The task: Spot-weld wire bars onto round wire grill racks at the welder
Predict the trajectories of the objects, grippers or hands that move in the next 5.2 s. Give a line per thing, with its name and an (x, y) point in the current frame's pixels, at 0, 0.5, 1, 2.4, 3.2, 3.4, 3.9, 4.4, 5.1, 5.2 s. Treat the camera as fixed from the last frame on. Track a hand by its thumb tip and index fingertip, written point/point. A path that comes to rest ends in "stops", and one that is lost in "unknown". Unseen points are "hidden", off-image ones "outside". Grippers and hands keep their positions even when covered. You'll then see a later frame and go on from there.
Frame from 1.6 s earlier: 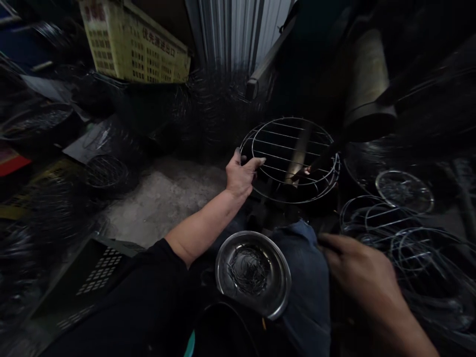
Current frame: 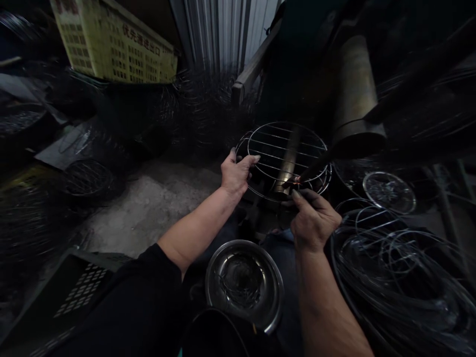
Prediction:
round wire grill rack: (283, 163) (281, 165) (278, 167) (277, 158) (281, 160) (281, 160) (282, 159) (279, 165) (275, 173) (277, 172)
short wire bar: hidden hidden (256, 265) (292, 187) (294, 188) (294, 188) (298, 186) hidden hidden hidden
short wire bar: hidden hidden hidden hidden hidden hidden hidden hidden (289, 234) (295, 210)
right hand: (294, 188)/(297, 188) (241, 288)/(236, 284) (262, 270)/(253, 266) (291, 190)/(296, 190) (295, 190)/(298, 191) (296, 190)/(299, 191) (297, 189)/(301, 190) (265, 241)/(263, 234) (284, 243)/(281, 233) (294, 216)/(294, 209)

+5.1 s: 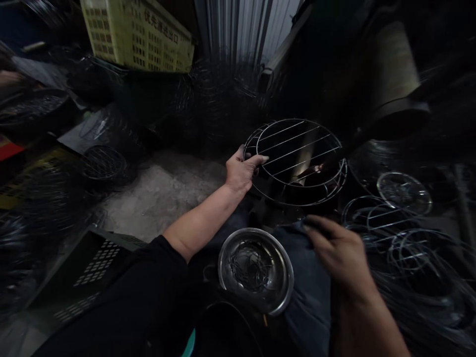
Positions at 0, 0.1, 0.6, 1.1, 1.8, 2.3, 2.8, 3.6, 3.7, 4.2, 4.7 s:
round wire grill rack: (296, 162) (298, 160) (297, 154) (300, 151) (304, 151) (302, 155) (301, 153) (297, 159) stops
short wire bar: (303, 221) (312, 198) (310, 180) (310, 181) (312, 176) (313, 179) hidden hidden hidden hidden hidden
short wire bar: hidden hidden hidden hidden hidden hidden hidden (302, 238) (323, 246) (340, 273) (322, 197)
left hand: (269, 156)/(256, 151) (272, 156)/(258, 151) (273, 150)/(258, 141) (277, 146)/(263, 139) (276, 143)/(264, 138) (279, 142)/(266, 139) (268, 134)/(256, 130) (271, 155)/(257, 148) stops
right hand: (299, 228)/(295, 220) (312, 203)/(310, 198) (310, 182)/(312, 182) (312, 183)/(315, 185) (315, 179)/(316, 181) (317, 178)/(317, 179) (252, 277)/(245, 275) (307, 243)/(297, 238) (325, 248)/(316, 245) (343, 278)/(331, 277) (330, 201)/(324, 196)

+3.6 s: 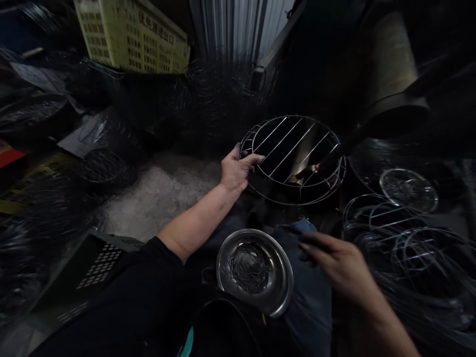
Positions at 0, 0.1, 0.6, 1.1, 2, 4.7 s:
round wire grill rack: (293, 160) (291, 159) (293, 160) (294, 159) (292, 151) (270, 165)
short wire bar: (300, 240) (322, 248) (341, 276) (320, 197) (309, 182) hidden
left hand: (266, 156)/(252, 149) (264, 155)/(252, 149) (264, 157)/(252, 149) (266, 156)/(252, 149) (265, 148)/(253, 141) (234, 148)/(227, 144)
right hand: (305, 246)/(295, 240) (324, 251)/(315, 247) (344, 281)/(332, 279) (328, 203)/(322, 197) (308, 183)/(315, 184) (231, 285)/(236, 284)

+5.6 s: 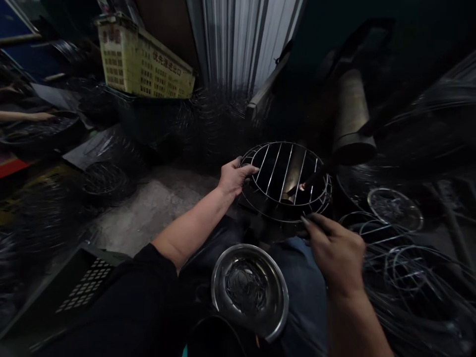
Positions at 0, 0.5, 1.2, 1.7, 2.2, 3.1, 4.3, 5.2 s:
round wire grill rack: (286, 180) (289, 174) (290, 170) (290, 168) (289, 172) hidden (292, 174) (294, 172)
short wire bar: (303, 216) (296, 196) (301, 194) (304, 193) (304, 191) hidden hidden hidden
left hand: (259, 169)/(251, 161) (258, 165)/(252, 160) (260, 160)/(254, 155) stops
right hand: (305, 219)/(304, 215) (294, 200)/(298, 201) (300, 195)/(304, 196) (302, 194)/(307, 195) (303, 192)/(307, 193) (266, 254)/(265, 248) (297, 200)/(300, 201) (300, 196)/(303, 197)

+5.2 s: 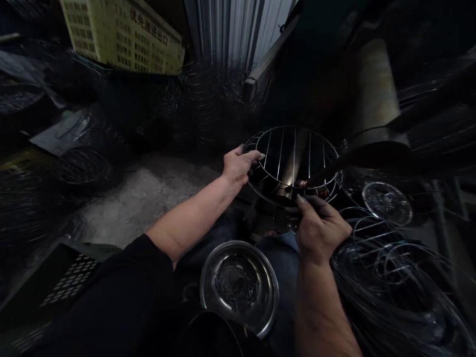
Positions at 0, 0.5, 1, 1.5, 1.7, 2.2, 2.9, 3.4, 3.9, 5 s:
round wire grill rack: (293, 168) (295, 167) (289, 168) (293, 175) (292, 175) (293, 176) (289, 174) (291, 175) (286, 182) (284, 209)
left hand: (264, 155)/(256, 148) (265, 156)/(259, 150) (261, 152)/(294, 137) (259, 157)/(282, 145) (258, 156)/(283, 144) (257, 158)/(275, 143) (259, 156)/(279, 148) (275, 155)/(302, 167) (271, 175)/(294, 169) (276, 223)/(269, 198)
right hand: (299, 196)/(301, 197) (296, 199)/(297, 201) (295, 219)/(298, 213) (302, 211)/(304, 212) (301, 209)/(306, 211) (303, 211)/(307, 208) (280, 224)/(281, 217) (277, 224)/(277, 219) (299, 255)/(296, 248) (326, 239)/(323, 228)

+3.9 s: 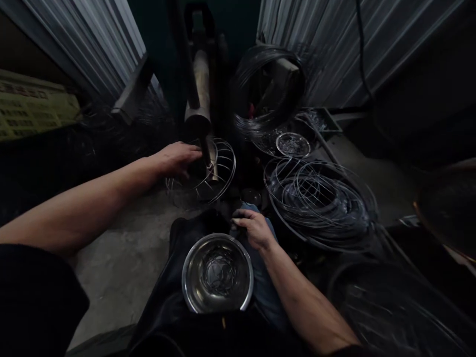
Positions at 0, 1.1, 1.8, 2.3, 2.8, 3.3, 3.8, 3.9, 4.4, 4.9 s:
round wire grill rack: (202, 173) (213, 192) (213, 186) (215, 185) (217, 185) (217, 185) (210, 183) (210, 184) (213, 186) (218, 187)
left hand: (188, 173)/(201, 160) (217, 206)/(201, 191) (218, 199)/(204, 188) (221, 197)/(207, 187) (223, 196)/(206, 187) (224, 196)/(207, 188) (219, 189)/(201, 186) (220, 188)/(202, 186) (222, 188)/(206, 188) (222, 188)/(210, 190)
right hand: (232, 219)/(232, 215) (241, 196)/(242, 190) stops

